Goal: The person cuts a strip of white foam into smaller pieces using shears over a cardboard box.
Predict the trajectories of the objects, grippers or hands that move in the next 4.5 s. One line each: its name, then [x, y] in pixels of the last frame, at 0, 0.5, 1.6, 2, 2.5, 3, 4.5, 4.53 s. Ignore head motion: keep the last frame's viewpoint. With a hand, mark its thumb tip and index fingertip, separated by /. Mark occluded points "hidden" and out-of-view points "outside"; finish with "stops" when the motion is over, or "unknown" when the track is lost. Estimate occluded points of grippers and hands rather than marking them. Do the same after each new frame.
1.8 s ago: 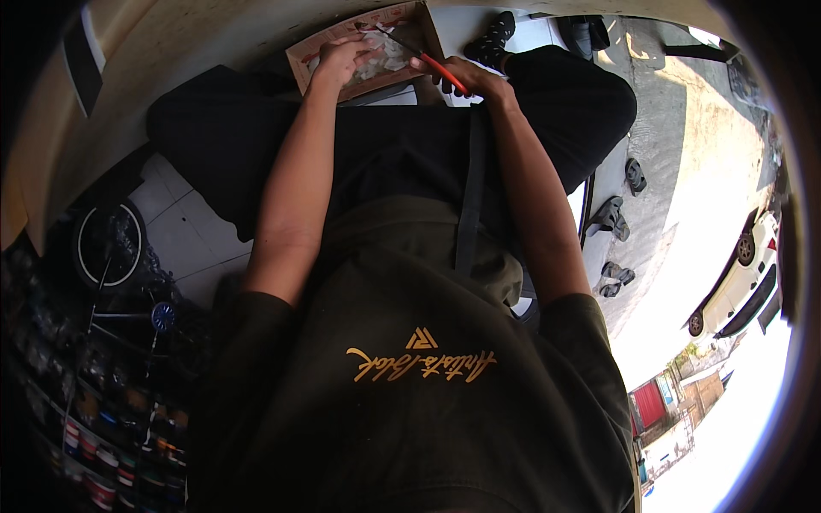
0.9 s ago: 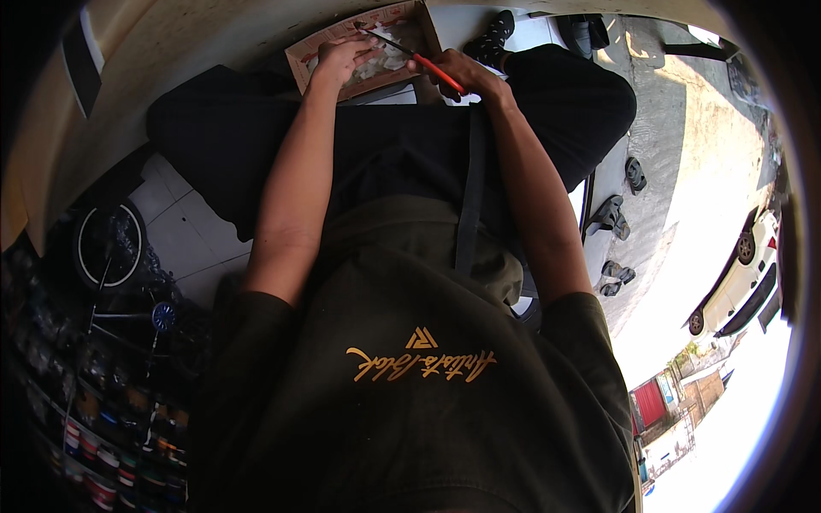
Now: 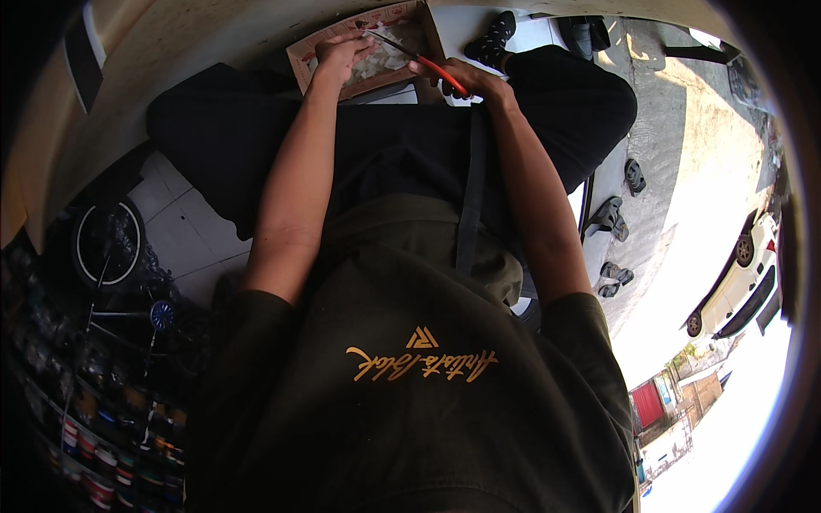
orange-handled shears: [422, 60] [423, 60] [446, 58] [443, 66] [441, 68] [442, 66] [431, 66] [430, 65]
left hand: [368, 39]/[364, 36] [373, 38]/[372, 35] [358, 61]/[354, 63] [364, 75]/[361, 75] [373, 72]/[377, 71] [382, 74]/[383, 69] [365, 55]/[366, 50] [367, 54]/[368, 49]
right hand: [412, 69]/[440, 90] [413, 64]/[440, 88] [453, 78]/[436, 54] [428, 62]/[459, 97] [430, 60]/[455, 89] [435, 58]/[461, 83] [421, 65]/[451, 79] [423, 65]/[449, 78]

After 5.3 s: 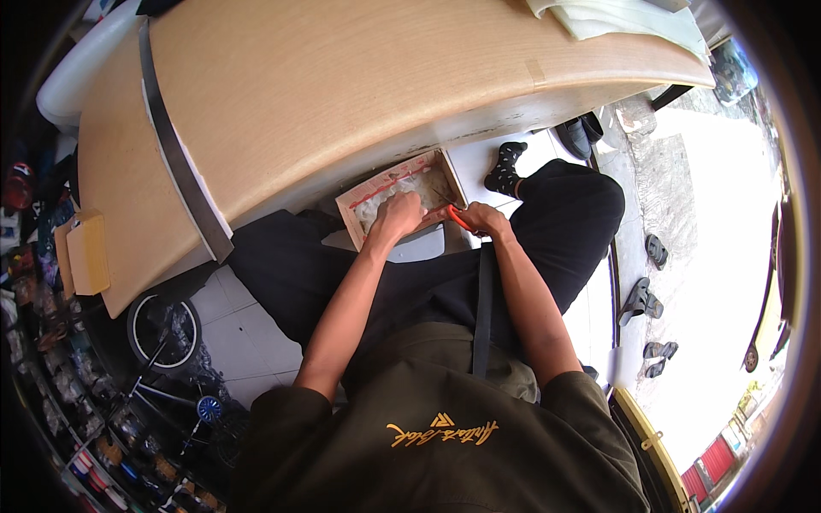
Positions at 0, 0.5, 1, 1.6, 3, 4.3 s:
ragged white foam scrap: [422, 209] [306, 339] [273, 306] [418, 203] hidden hidden
left hand: [423, 213]/[410, 210] [184, 277]/[212, 280] [330, 276]/[325, 272] [406, 177]/[397, 161] [363, 199]/[368, 197] [220, 226]/[248, 226]
right hand: [448, 209]/[475, 226] [441, 219]/[469, 221] [446, 228]/[466, 233] [448, 219]/[476, 234] [457, 229]/[471, 223] [451, 224]/[483, 227]

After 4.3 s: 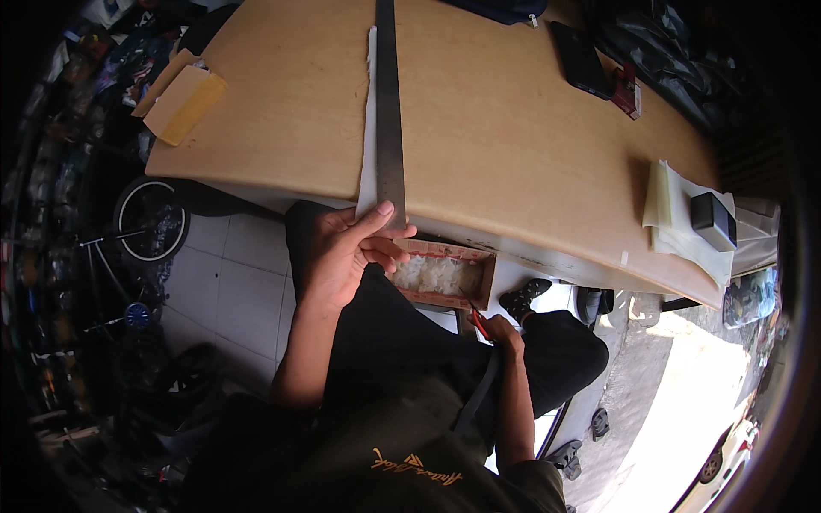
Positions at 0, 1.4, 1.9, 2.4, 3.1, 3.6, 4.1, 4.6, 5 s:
orange-handled shears: [477, 318] [474, 314] [484, 304] [481, 304] stops
long white foam strip: [369, 122] [392, 334] [402, 293] [406, 296] [409, 294] stops
long metal ruler: [389, 109] [386, 171] stops
left hand: [382, 205]/[397, 222] [422, 333]/[411, 334] [452, 268]/[453, 268] [457, 265]/[455, 266] [457, 273]/[455, 274] [452, 270]/[450, 271] [452, 268]/[450, 265] [459, 270]/[456, 271] [458, 276]/[453, 275]
right hand: [471, 317]/[490, 333] [471, 320]/[485, 327] [475, 318]/[485, 317] [473, 315]/[479, 311] [470, 311]/[480, 313] [470, 303]/[486, 316] [469, 304]/[483, 314] [471, 304]/[478, 320] [470, 308]/[477, 324]

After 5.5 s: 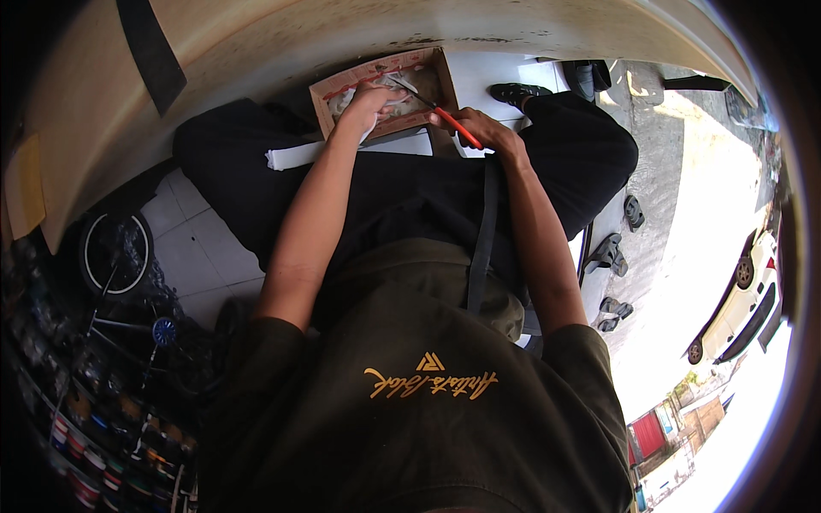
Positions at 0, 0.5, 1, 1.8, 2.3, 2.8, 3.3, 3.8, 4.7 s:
right hand: [432, 118]/[448, 134] [432, 118]/[449, 132] [434, 118]/[458, 135] [432, 119]/[447, 129] [434, 119]/[455, 132] [432, 114]/[458, 135] [434, 121]/[450, 132] [431, 121]/[450, 133] [451, 132]/[431, 118]

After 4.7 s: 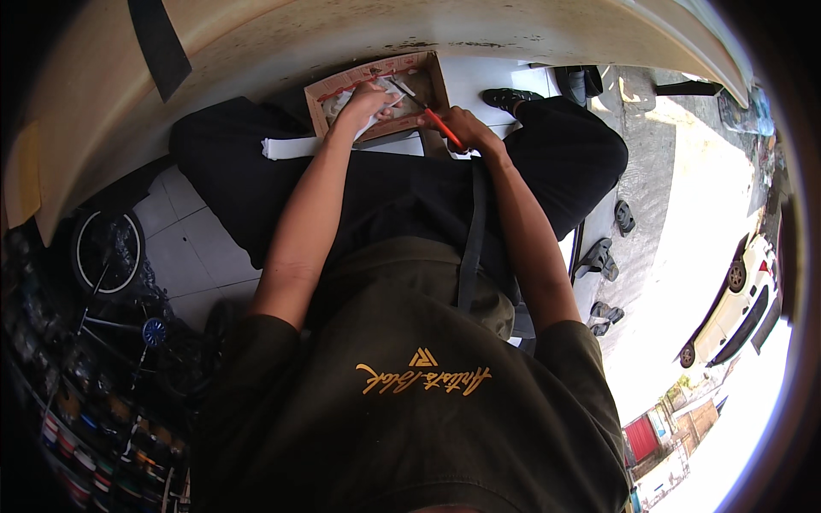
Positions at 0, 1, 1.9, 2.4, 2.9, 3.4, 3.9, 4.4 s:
left hand: [401, 96]/[398, 99] [387, 93]/[388, 95] [393, 94]/[395, 97] [385, 91]/[384, 93] [394, 94]/[393, 98] stops
right hand: [442, 135]/[423, 121] [420, 119]/[433, 138] [425, 128]/[438, 134] [425, 113]/[446, 143] [421, 121]/[447, 143] [423, 127]/[435, 134] [427, 115]/[450, 143] [423, 119]/[450, 144]

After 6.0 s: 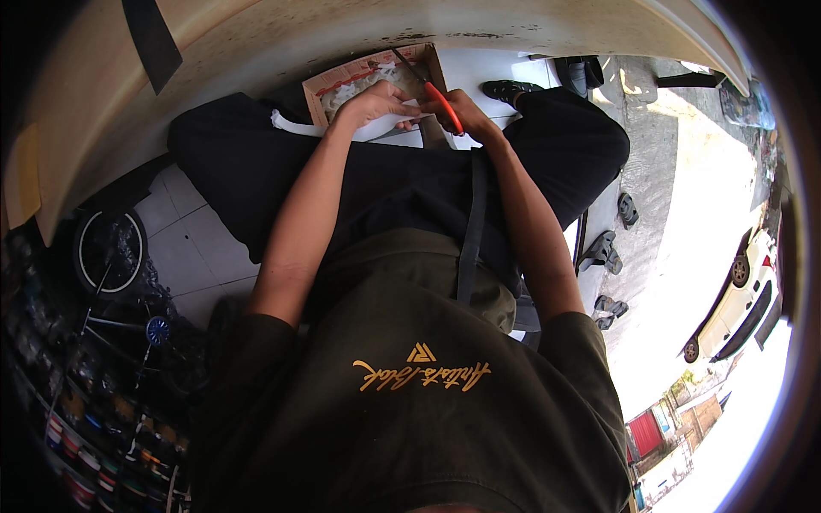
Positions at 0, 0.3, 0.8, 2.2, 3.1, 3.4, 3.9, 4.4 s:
long white foam strip: [369, 130] [358, 121] [354, 119] [358, 121] [360, 117] [361, 117] [363, 112] [361, 107]
left hand: [419, 115]/[414, 106] [398, 89]/[394, 92] [387, 76]/[385, 80] [396, 92]/[393, 95] [391, 86]/[390, 88] [391, 87]/[390, 89] [389, 84]/[392, 87] [385, 79]/[386, 78]
right hand: [426, 105]/[429, 116] [423, 100]/[440, 124] [421, 109]/[439, 129] [422, 109]/[452, 134] [418, 111]/[434, 130] [420, 113]/[439, 130] stops

